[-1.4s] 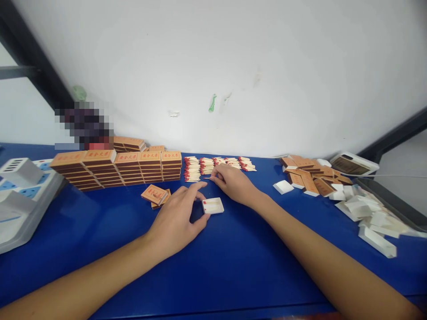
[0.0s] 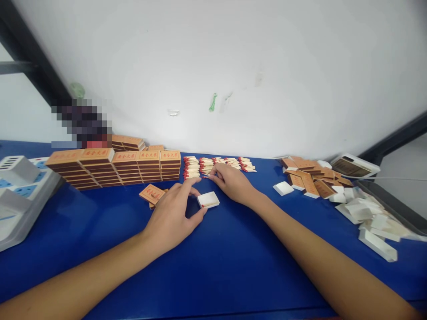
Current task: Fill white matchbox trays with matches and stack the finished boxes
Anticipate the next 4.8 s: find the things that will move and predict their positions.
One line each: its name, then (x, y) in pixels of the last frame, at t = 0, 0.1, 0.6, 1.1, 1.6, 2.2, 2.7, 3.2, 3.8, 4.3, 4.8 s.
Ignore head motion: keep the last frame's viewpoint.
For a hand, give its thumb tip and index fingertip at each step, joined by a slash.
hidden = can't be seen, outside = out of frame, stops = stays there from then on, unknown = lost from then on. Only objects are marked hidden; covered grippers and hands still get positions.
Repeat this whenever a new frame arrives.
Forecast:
red-tipped match: (208, 178) (209, 178) (206, 203) hidden hidden hidden hidden hidden hidden hidden hidden
red-tipped match: hidden hidden (209, 178) (210, 179) (206, 201) hidden hidden hidden hidden hidden hidden
red-tipped match: hidden hidden hidden hidden (209, 176) (211, 177) (213, 183) (208, 193) hidden hidden hidden
red-tipped match: hidden hidden hidden hidden hidden hidden hidden (214, 175) (215, 179) (202, 186) hidden
left hand: (202, 207)/(202, 181) (202, 206)/(202, 180) (199, 204)/(201, 178) (199, 204)/(202, 178) (199, 203)/(200, 178) (199, 204)/(201, 178) (199, 205)/(201, 178) (198, 204)/(200, 177) (200, 205)/(202, 178) (196, 202)/(196, 174) (196, 204)/(197, 176)
right hand: (212, 176)/(214, 178) (214, 177)/(216, 179) (211, 199)/(211, 203) (213, 180)/(216, 182) (212, 197)/(215, 201) (215, 179)/(218, 183) (213, 182)/(215, 184) (214, 189)/(219, 194) (215, 179)/(218, 182) (202, 184)/(203, 187) (198, 183)/(200, 185)

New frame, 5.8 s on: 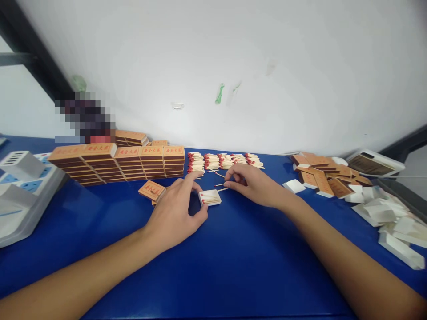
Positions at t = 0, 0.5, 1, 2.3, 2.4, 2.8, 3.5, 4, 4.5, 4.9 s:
red-tipped match: (220, 175) (220, 175) (220, 175) (220, 175) (219, 174) (213, 187) hidden hidden hidden hidden
red-tipped match: hidden hidden hidden hidden hidden hidden (213, 173) (212, 195) hidden hidden
red-tipped match: hidden hidden hidden hidden hidden hidden (215, 176) (215, 176) (211, 185) hidden
right hand: (225, 183)/(228, 185) (224, 186)/(228, 190) (219, 192)/(222, 196) (218, 185)/(221, 189) (222, 178)/(225, 180) (219, 185)/(222, 190) (219, 174)/(221, 178) (222, 192)/(219, 196) (218, 184)/(222, 188) (205, 180)/(203, 180)

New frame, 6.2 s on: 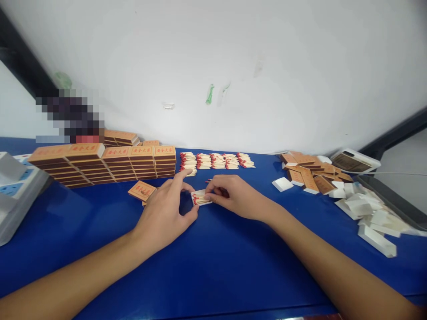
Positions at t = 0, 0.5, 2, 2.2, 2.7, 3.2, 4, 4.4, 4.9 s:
red-tipped match: (209, 181) (212, 182) (199, 190) hidden hidden hidden hidden hidden hidden
small bunch of matches: hidden hidden hidden (190, 171) (214, 178) stops
right hand: (205, 195)/(207, 199) (215, 183)/(219, 185) (202, 183)/(204, 186) (192, 174)/(191, 173) (211, 178)/(216, 179) (221, 180)/(224, 184) (217, 188)/(218, 190) (216, 189)/(218, 193) (221, 183)/(221, 185)

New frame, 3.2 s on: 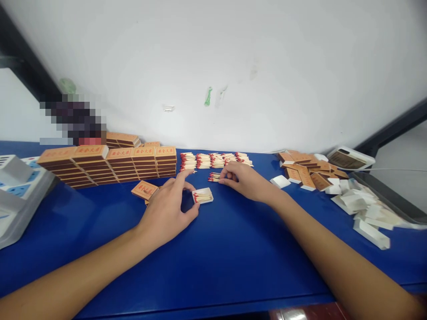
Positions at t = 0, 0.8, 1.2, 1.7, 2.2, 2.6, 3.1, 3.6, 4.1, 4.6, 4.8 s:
right hand: (220, 180)/(223, 183) (217, 187)/(217, 189) (215, 188)/(218, 192) (221, 182)/(221, 184) (221, 181)/(224, 186) (212, 193)/(210, 197) (210, 195)/(213, 198) (212, 196)/(217, 200) (213, 194)/(215, 197) (224, 180)/(226, 184) (225, 181)/(226, 185)

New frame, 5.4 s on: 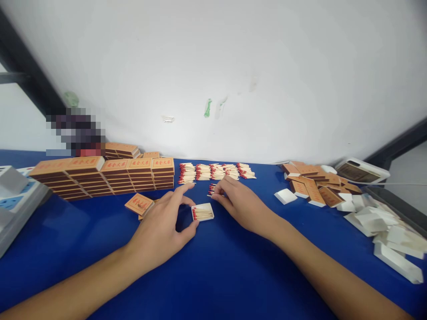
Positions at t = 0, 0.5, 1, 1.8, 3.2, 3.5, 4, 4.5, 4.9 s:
red-tipped match: hidden hidden hidden (211, 198) (219, 197) (218, 200) (224, 205) stops
right hand: (214, 193)/(217, 198) (215, 191)/(207, 190) (207, 196)/(205, 198) (217, 199)/(220, 203) (223, 195)/(229, 200) (223, 197)/(229, 202) (226, 195)/(231, 199) (216, 203)/(216, 207) (221, 201)/(224, 206)

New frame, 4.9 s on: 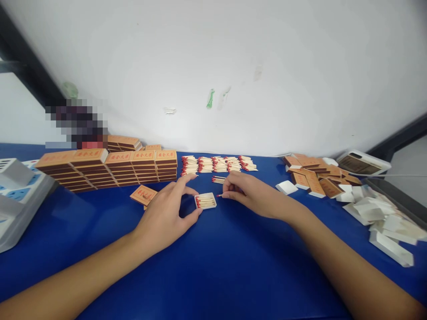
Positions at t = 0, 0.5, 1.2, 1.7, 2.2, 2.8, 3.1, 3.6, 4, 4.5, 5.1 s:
white matchbox tray: (206, 201) (206, 202) (204, 202) (205, 203) (205, 202) (205, 202) (206, 203) (206, 203) (206, 202) (206, 201) (217, 221)
red-tipped match: hidden (218, 182) (212, 189) (206, 199) hidden hidden hidden hidden hidden hidden hidden
red-tipped match: hidden hidden hidden hidden (218, 182) (219, 184) (221, 184) (218, 183) (210, 189) (205, 192) (210, 203)
left hand: (198, 207)/(198, 176) (198, 208)/(198, 176) (197, 207)/(196, 175) (198, 208)/(198, 176) (198, 207)/(198, 176) (198, 208)/(197, 177) (198, 207)/(199, 177) (198, 208)/(199, 178) (198, 207)/(198, 176) (198, 206)/(198, 177) (207, 225)/(216, 191)
right hand: (222, 193)/(225, 197) (223, 184)/(225, 187) (219, 188)/(221, 193) (215, 195)/(215, 199) (225, 183)/(228, 187) (226, 185)/(231, 189) (231, 183)/(234, 186) (227, 182)/(222, 183) (211, 188)/(211, 190) (205, 195)/(209, 195) (214, 191)/(212, 196)

